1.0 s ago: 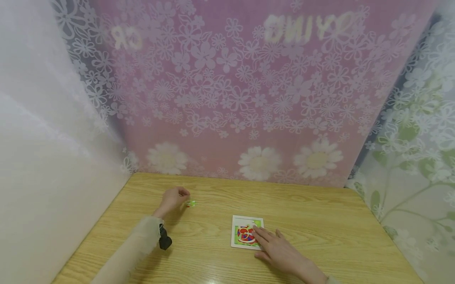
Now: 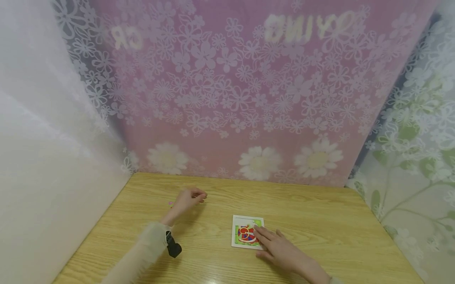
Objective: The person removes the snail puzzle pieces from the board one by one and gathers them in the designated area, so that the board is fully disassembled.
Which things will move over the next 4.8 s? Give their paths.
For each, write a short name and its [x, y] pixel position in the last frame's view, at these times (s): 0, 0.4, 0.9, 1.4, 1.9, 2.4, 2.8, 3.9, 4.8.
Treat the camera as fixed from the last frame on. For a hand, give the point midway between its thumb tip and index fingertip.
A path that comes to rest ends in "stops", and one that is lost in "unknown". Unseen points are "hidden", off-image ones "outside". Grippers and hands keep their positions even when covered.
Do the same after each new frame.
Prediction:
left hand: [211, 195] [229, 199] [244, 202] [252, 210] [259, 219] [258, 218] [258, 220] [260, 217] [261, 213]

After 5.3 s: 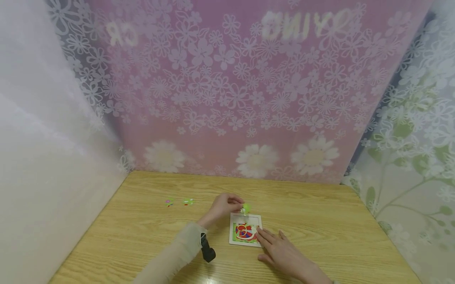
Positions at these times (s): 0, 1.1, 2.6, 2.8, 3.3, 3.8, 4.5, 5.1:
green and white corner puzzle piece: [245, 209] [215, 196] [211, 200] stops
left hand: [248, 204] [218, 192] [215, 200] [215, 200] [214, 196] [214, 191] [224, 202] [236, 209]

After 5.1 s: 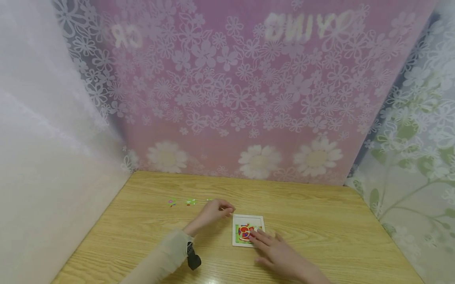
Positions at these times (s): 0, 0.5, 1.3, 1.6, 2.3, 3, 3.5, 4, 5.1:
left hand: [238, 210] [245, 216] [247, 220] [245, 220] [246, 222] [247, 224] [246, 227] [247, 222] [244, 226]

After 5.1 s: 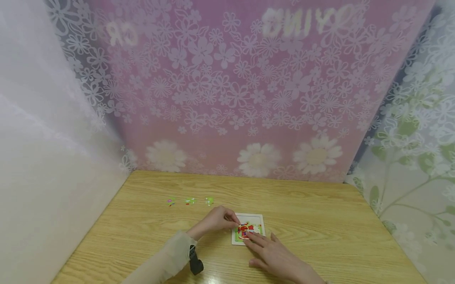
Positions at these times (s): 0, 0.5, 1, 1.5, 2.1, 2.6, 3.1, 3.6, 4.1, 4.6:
red and green edge puzzle piece: [241, 228] [241, 228] [241, 228] [241, 225] [228, 219] [210, 212] [191, 208] [174, 209] [166, 216] [167, 217]
left hand: [243, 225] [243, 226] [244, 225] [241, 222] [231, 214] [212, 207] [193, 202] [177, 203] [170, 210] [172, 212]

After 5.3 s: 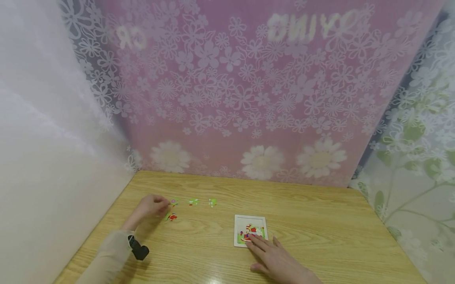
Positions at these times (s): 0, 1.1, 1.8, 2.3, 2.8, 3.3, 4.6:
left hand: [175, 203] [215, 197] [245, 210] [255, 219] stops
right hand: [252, 253] [264, 250] stops

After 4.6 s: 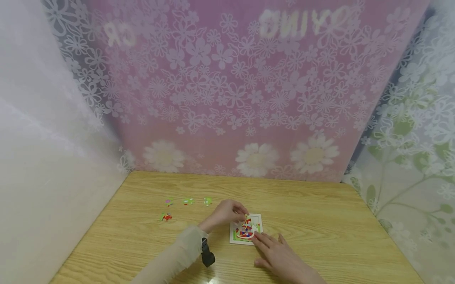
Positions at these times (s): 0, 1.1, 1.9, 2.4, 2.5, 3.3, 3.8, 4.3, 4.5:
red and purple striped center puzzle piece: [247, 222] [230, 210] [207, 207] [190, 205] [187, 205] [187, 216] stops
left hand: [252, 216] [236, 201] [212, 199] [195, 198] [193, 198] [194, 211] [193, 212] [193, 195] [195, 192]

